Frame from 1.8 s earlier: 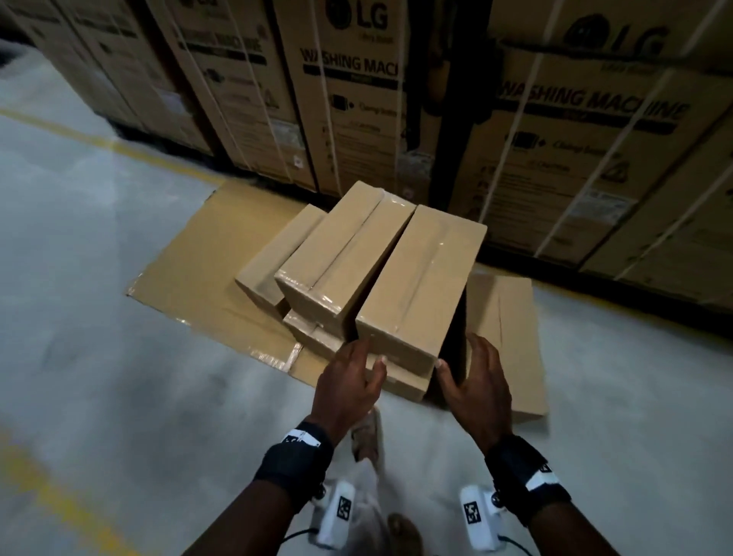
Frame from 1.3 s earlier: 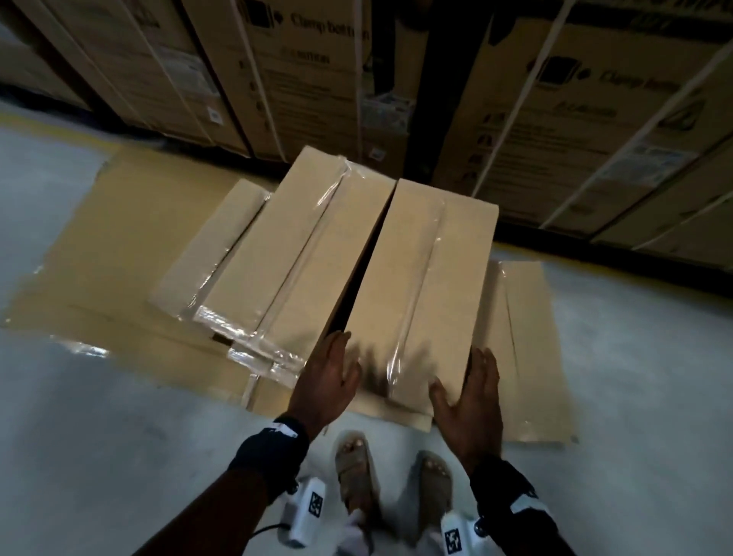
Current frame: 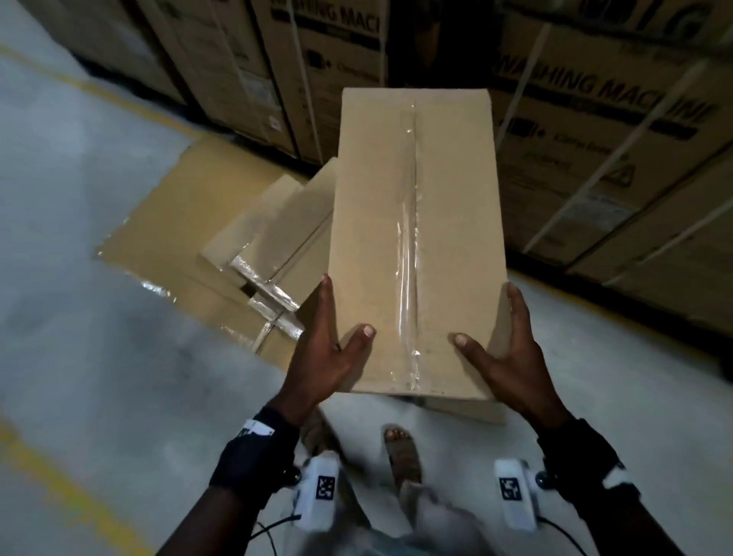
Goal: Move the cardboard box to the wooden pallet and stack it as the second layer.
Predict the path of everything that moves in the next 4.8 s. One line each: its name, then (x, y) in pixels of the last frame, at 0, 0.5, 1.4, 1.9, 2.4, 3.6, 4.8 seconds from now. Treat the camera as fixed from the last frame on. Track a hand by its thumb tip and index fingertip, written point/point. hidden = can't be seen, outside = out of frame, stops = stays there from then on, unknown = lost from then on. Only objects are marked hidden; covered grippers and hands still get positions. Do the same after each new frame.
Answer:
taped brown cardboard box: (418, 241) (273, 344) outside hidden hidden hidden hidden
left hand: (370, 326)/(323, 275) (255, 531)/(133, 520) unknown
right hand: (460, 335)/(516, 283) (377, 473)/(398, 346) unknown

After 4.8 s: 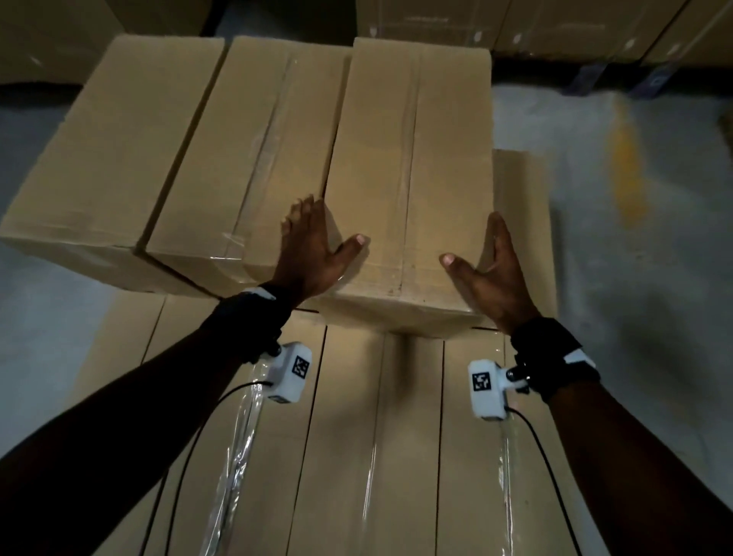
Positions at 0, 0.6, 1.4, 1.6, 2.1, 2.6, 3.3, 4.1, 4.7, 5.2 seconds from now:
taped brown cardboard box: (410, 183) (406, 172) (400, 175) (400, 173) (391, 182) (391, 182) (391, 182) hidden hidden hidden
left hand: (361, 236)/(312, 202) (358, 222)/(315, 186) (349, 260)/(318, 216) (345, 276)/(317, 233) (390, 430)/(353, 350) unknown
right hand: (446, 258)/(498, 217) (437, 238)/(486, 202) (430, 262)/(486, 226) (430, 271)/(484, 237) (489, 427)/(527, 370) unknown

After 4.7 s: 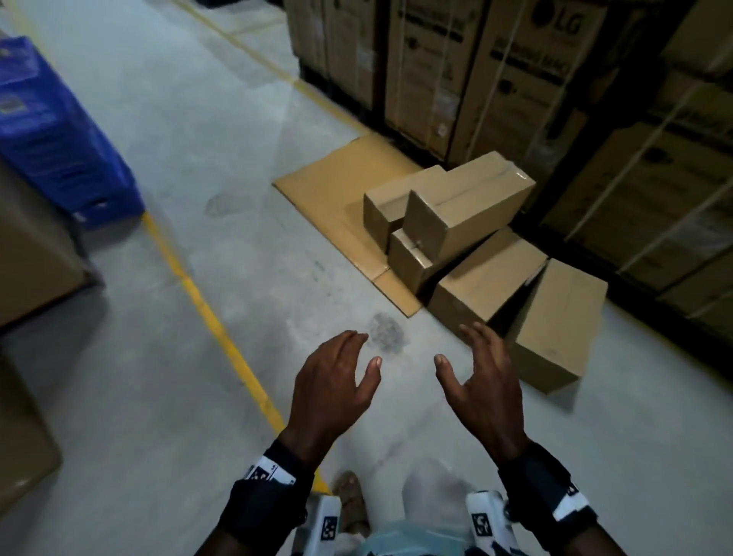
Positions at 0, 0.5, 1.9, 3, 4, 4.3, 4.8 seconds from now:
taped brown cardboard box: (467, 204) (467, 204) (473, 194) (475, 112) (366, 139) (333, 205) (233, 456)
left hand: (374, 360)/(363, 342) (424, 225)/(417, 214) (437, 189)/(435, 176) (441, 117)/(427, 96) (386, 183)/(338, 168) (376, 264)/(315, 266) (347, 509)/outside
right hand: (441, 360)/(461, 331) (471, 234)/(495, 220) (452, 208)/(478, 214) (477, 130)/(512, 123) (429, 163)/(426, 123) (414, 220)/(394, 173) (354, 393)/(286, 334)

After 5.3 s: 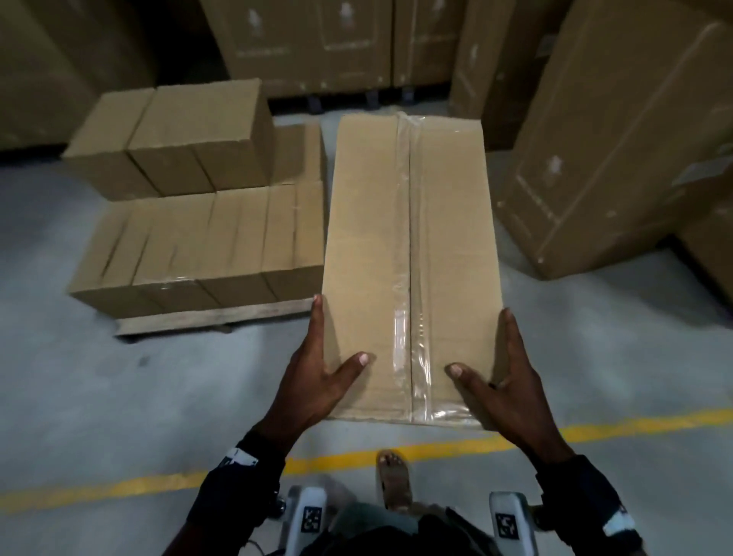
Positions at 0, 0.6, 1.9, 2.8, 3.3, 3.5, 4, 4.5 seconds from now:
taped brown cardboard box: (412, 269) (333, 224) (312, 153) (309, 151) (306, 147) (305, 148) (302, 145) (292, 152)
left hand: (366, 350)/(312, 292) (243, 221)/(201, 186) (265, 105)/(244, 95) (264, 125)/(250, 120) (262, 134)/(251, 124) (261, 138)/(252, 126) (262, 136)/(251, 130) (266, 115)/(260, 116)
right hand: (455, 369)/(510, 309) (303, 224)/(344, 188) (299, 107)/(318, 90) (294, 128)/(310, 115) (294, 128)/(311, 115) (294, 128)/(311, 115) (290, 128)/(308, 119) (292, 115)/(303, 114)

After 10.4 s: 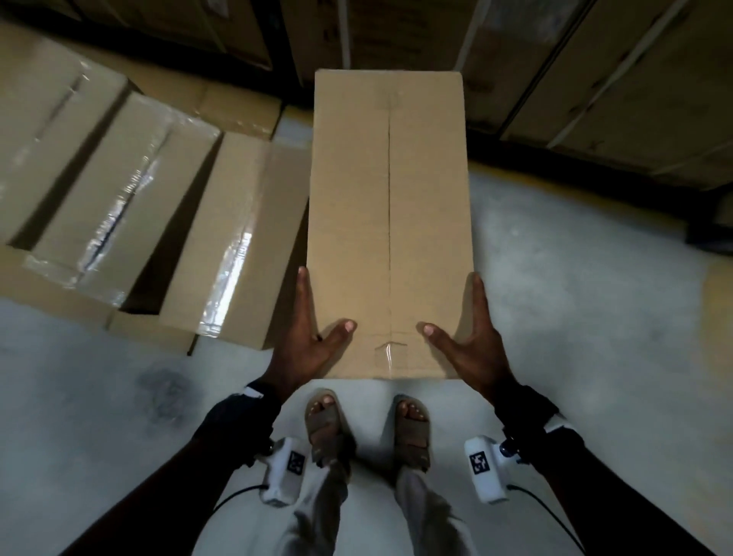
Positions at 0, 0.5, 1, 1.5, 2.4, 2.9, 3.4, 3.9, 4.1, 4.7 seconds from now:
plain brown cardboard box: (389, 224) (297, 108) outside hidden hidden hidden hidden hidden hidden hidden
right hand: (427, 325)/(481, 274) outside unknown

